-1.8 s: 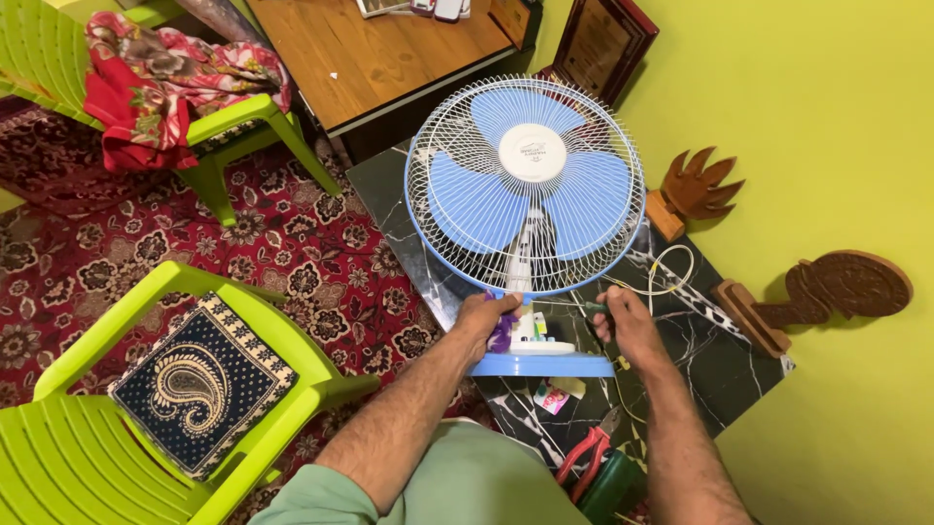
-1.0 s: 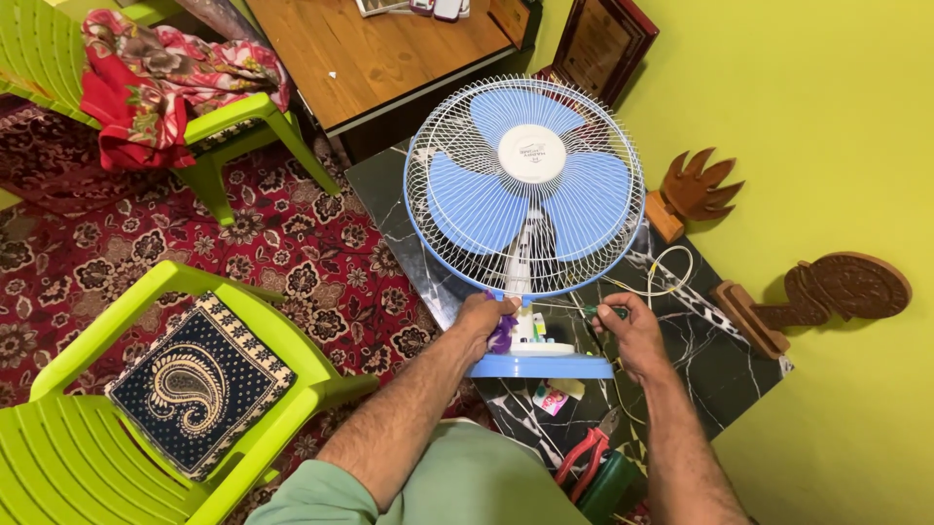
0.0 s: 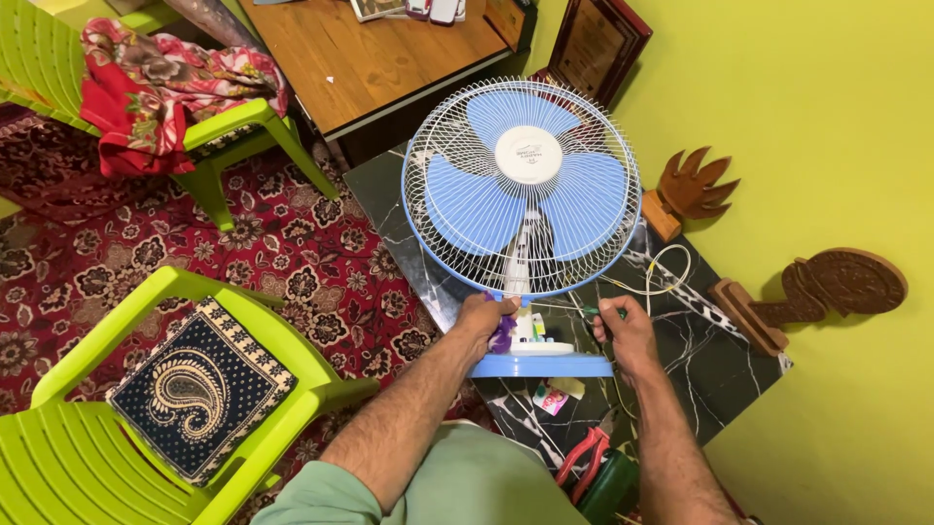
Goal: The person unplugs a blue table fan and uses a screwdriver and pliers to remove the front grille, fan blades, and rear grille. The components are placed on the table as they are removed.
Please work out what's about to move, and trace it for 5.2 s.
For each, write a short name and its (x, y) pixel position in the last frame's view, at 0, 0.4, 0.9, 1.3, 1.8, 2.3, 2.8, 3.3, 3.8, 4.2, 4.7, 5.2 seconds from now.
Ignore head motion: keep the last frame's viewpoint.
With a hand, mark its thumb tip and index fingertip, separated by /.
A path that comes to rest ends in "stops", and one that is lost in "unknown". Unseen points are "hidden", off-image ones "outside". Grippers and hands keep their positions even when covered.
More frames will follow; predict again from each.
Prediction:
left hand: (516, 300)/(514, 306) (513, 301)/(512, 307) (513, 302)/(512, 306) (508, 292)/(508, 309) (507, 294)/(507, 302) (505, 294)/(507, 303) (502, 294)/(507, 303) (502, 294)/(506, 301) (503, 303)/(506, 299) (495, 287)/(500, 296) (490, 282)/(496, 294) (488, 290)/(496, 298)
right hand: (602, 302)/(601, 309) (599, 302)/(600, 304) (595, 311)/(594, 307) (601, 293)/(600, 289) (597, 292)/(599, 292) (597, 296)/(598, 300) (593, 300)/(594, 293) (595, 295)/(595, 299) (597, 293)/(595, 291) (595, 299)/(599, 286) (605, 326)/(599, 325) (602, 287)/(589, 292)

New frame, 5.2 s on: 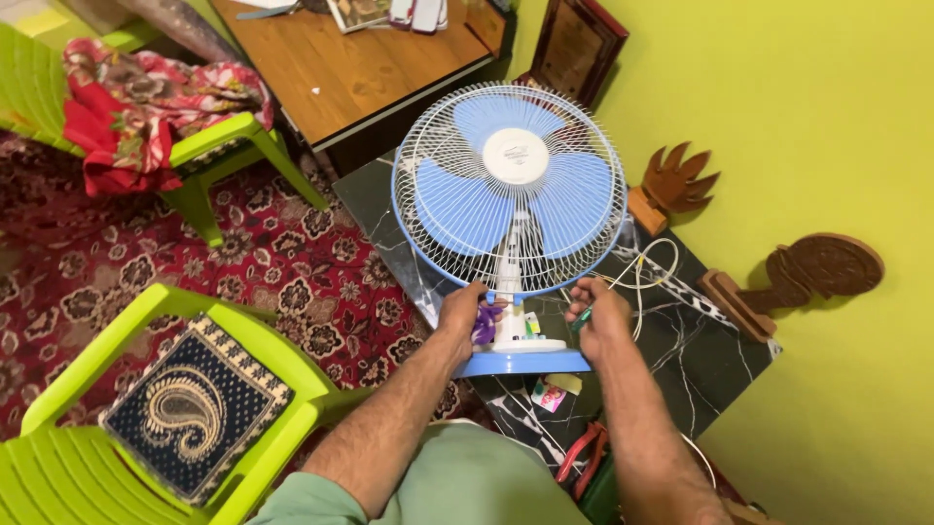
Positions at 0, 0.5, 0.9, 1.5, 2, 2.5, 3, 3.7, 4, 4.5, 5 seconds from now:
blue table fan: (511, 219) (495, 201) (489, 194) stops
blue plastic grille ring: (509, 191) (496, 177) (492, 170) (495, 173) (494, 180) (490, 169) (493, 176) stops
white front grille with center badge: (515, 163) (507, 149) (506, 146) (509, 150) (508, 156) (503, 144) (506, 149) stops
green-handled screwdriver: (582, 316) (540, 305) (522, 303) (519, 312) (522, 315) (518, 309) (519, 311) stops
purple cloth: (486, 321) (452, 308) (425, 291) (437, 296) (434, 295) (409, 279) (392, 253) (394, 253) (391, 251) (388, 239) (388, 231)
left hand: (483, 287)/(491, 295) (464, 272)/(472, 283) (447, 258)/(449, 271) (450, 266)/(451, 271) (449, 268)/(453, 273) (415, 238)/(424, 250) (400, 214)/(401, 226) (404, 214)/(402, 230) (401, 213)/(399, 225) (392, 197)/(394, 215) (395, 189)/(393, 206)
right hand: (594, 280)/(581, 285) (544, 276)/(539, 281) (540, 280)/(528, 287) (528, 288)/(523, 293) (526, 287)/(520, 296) (519, 282)/(513, 290) (520, 285)/(514, 292) (518, 289)/(511, 297) (520, 286)/(512, 295) (530, 282)/(518, 295) (539, 281)/(523, 291)

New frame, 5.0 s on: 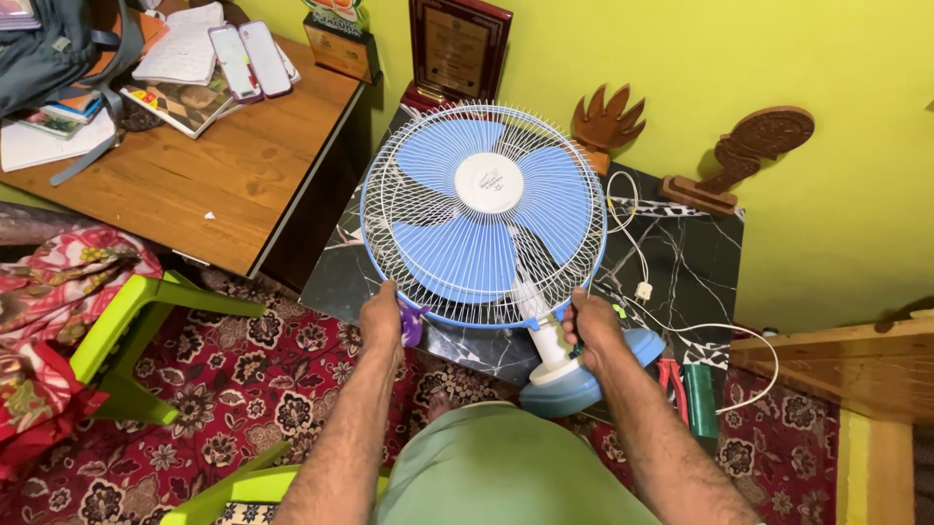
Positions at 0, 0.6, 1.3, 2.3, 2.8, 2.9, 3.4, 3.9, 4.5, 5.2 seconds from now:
blue plastic grille ring: (485, 217) (484, 221) (488, 220) (488, 220) (489, 222) (490, 219) (489, 221) (483, 220) (480, 227) (580, 137)
green-handled screwdriver: (578, 331) (581, 325) (590, 300) (591, 295) (599, 292) (600, 290) (599, 286) (588, 285) (598, 279) (688, 282)
purple cloth: (412, 327) (401, 324) (407, 323) (389, 346) (379, 350) (378, 349) (384, 318) (384, 338) (386, 347) (398, 343)
left hand: (390, 283)/(401, 300) (392, 281)/(400, 304) (400, 277)/(396, 290) (404, 294)/(396, 310) (406, 300)/(397, 302) (406, 301)/(401, 297) (410, 308)/(402, 305) (402, 304)/(400, 304) (400, 299)/(402, 316) (393, 303)/(397, 312)
right hand: (576, 288)/(568, 304) (563, 298)/(564, 309) (575, 293)/(577, 300) (575, 301)/(582, 285) (585, 289)/(585, 281) (587, 288)/(586, 281) (591, 277)/(581, 279) (572, 280)/(576, 280) (577, 282)/(570, 284) (680, 276)/(662, 271)

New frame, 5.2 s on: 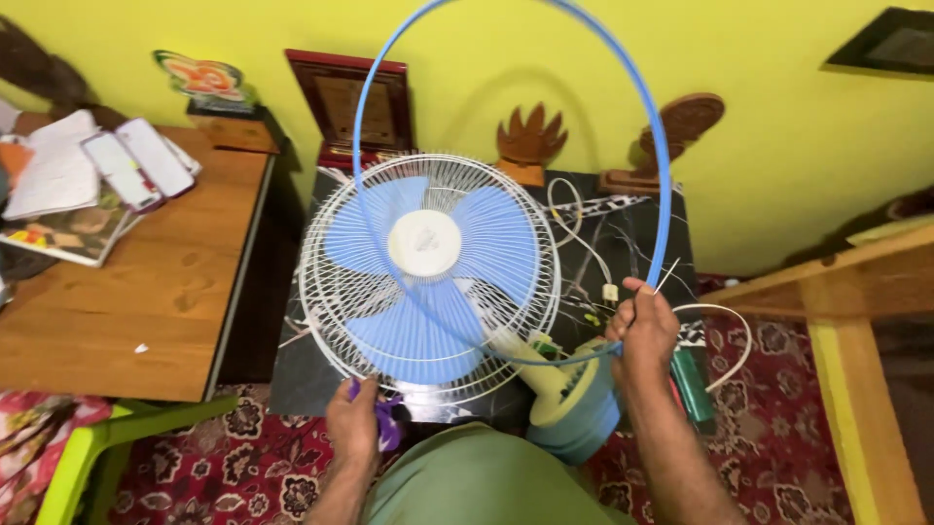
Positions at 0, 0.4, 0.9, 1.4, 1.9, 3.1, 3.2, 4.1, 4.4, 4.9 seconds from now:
blue plastic grille ring: (512, 172) (378, 249) (134, 301) (133, 313) (122, 314) stops
white front grille with center badge: (425, 249) (425, 249) (425, 249) (425, 249) (425, 249) (428, 247) (428, 248) (436, 157) (412, 251) (405, 259)
green-handled screwdriver: (654, 292) (580, 270) (246, 271) (237, 335) (240, 389) (571, 269) (572, 261) (613, 263) (447, 393) (432, 420)
purple cloth: (387, 423) (378, 433) hidden hidden hidden (359, 419) (360, 419) (383, 339) (365, 368) (262, 384)
left hand: (371, 382)/(377, 390) (370, 385)/(375, 394) (363, 377)/(369, 385) (335, 389)/(341, 397) (362, 383)/(366, 390) (376, 381)/(381, 380) (379, 382)/(383, 381) (375, 282)/(393, 270) (328, 310)/(381, 309) (196, 343)/(218, 346)
right hand: (645, 287)/(627, 285) (567, 274)/(549, 275) (224, 270)/(226, 277) (213, 340)/(233, 351) (218, 369)/(218, 378) (568, 259)/(557, 280) (569, 252)/(555, 272) (564, 257)/(594, 279) (420, 368)/(470, 362) (439, 410)/(454, 397)

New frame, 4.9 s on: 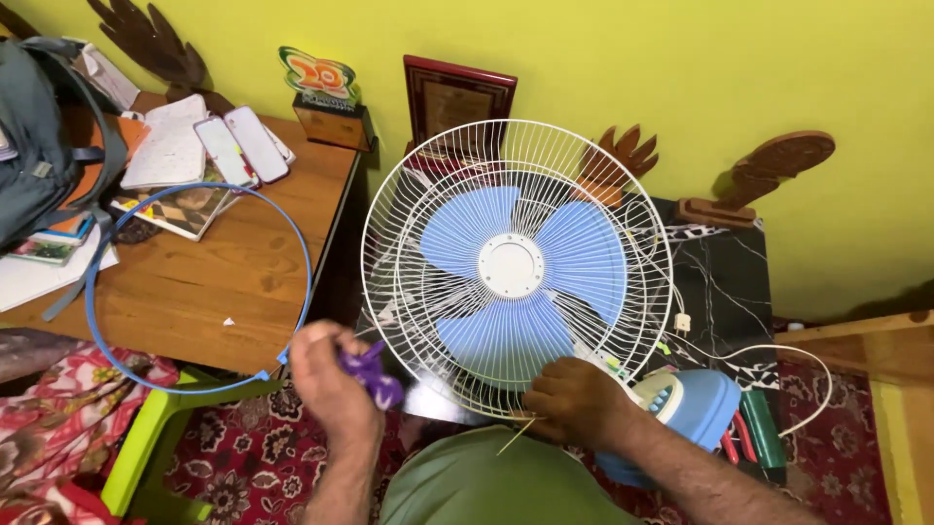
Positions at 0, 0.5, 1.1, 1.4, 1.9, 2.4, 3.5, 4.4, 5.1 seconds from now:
white front grille with center badge: (512, 267) (517, 275) (494, 282) (492, 283) (492, 286) (495, 283) (620, 212) (528, 201) (189, 257)
green-handled screwdriver: (522, 430) (545, 377) (568, 320) (549, 325) (595, 301) (599, 279) (534, 248) hidden (231, 342)
purple cloth: (372, 375) (504, 327) (509, 323) (546, 341) (561, 322) (565, 297) (541, 243) (533, 301) (252, 331)
left hand: (318, 328)/(334, 333) (501, 298)/(493, 284) (494, 298)/(500, 290) (528, 312)/(531, 310) (357, 324)/(294, 303) (388, 349)/(394, 296) (487, 280)/(490, 236) (391, 291)/(416, 262) (149, 393)/(168, 361)
right hand: (529, 420)/(547, 410) (541, 440)/(562, 413) (547, 326)/(552, 336) (528, 345)/(527, 327) (566, 315)/(567, 312) (581, 281)/(574, 284) (535, 247)/(546, 221) (530, 308)/(538, 291) (248, 338)/(247, 319)

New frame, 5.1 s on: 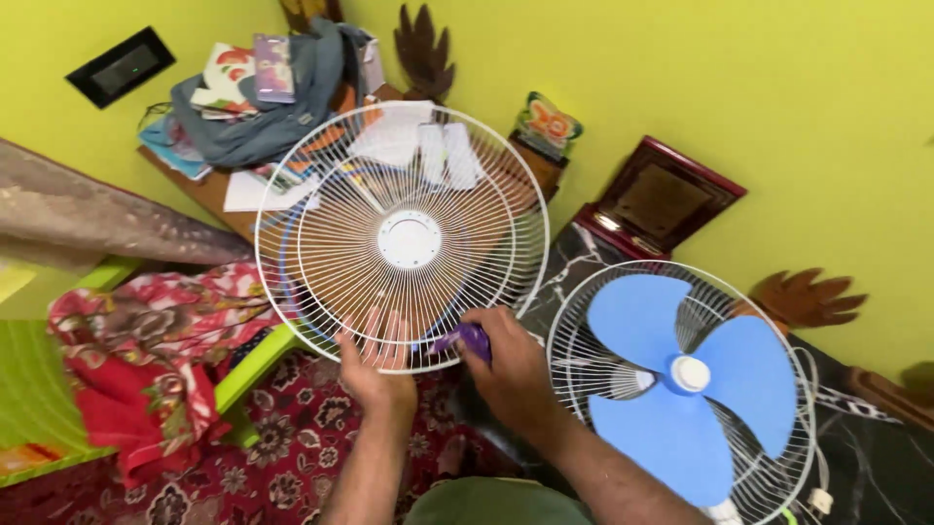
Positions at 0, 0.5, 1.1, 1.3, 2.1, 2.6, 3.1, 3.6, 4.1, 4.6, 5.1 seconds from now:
blue table fan: (686, 405) (686, 405) (686, 405) (686, 405) (686, 405) (689, 415) (682, 411) (679, 417) (683, 419) (676, 421) (676, 422)
white front grille with center badge: (407, 239) (391, 260) (401, 257) stops
green-handled screwdriver: (450, 341) (438, 329) (639, 412) (738, 480) (753, 435) (780, 418) (739, 415) (750, 410) (751, 411) (738, 419) (743, 413)
purple cloth: (470, 340) (461, 335) (623, 447) (693, 470) (752, 446) (769, 434) (742, 424) (746, 430) (743, 432) stops
white blade cap: (690, 375) (690, 375) (690, 375) (690, 375) (704, 394) (703, 392) (703, 389) (700, 391) (699, 393) (703, 404) (701, 400)
left hand: (335, 341)/(351, 318) (335, 327)/(359, 313) (401, 339)/(363, 321) (615, 388)/(619, 356) (733, 427)/(756, 398) (726, 419)/(747, 389) (739, 422)/(747, 389) (747, 431)/(737, 395) (748, 429)/(739, 394) (723, 426)/(768, 411) (740, 441)/(760, 398)
right hand: (463, 344)/(471, 327) (447, 332)/(452, 331) (631, 422)/(621, 423) (716, 455)/(689, 457) (734, 438)/(737, 445) (762, 432)/(770, 420) (729, 425)/(744, 413) (721, 427)/(734, 440) stops

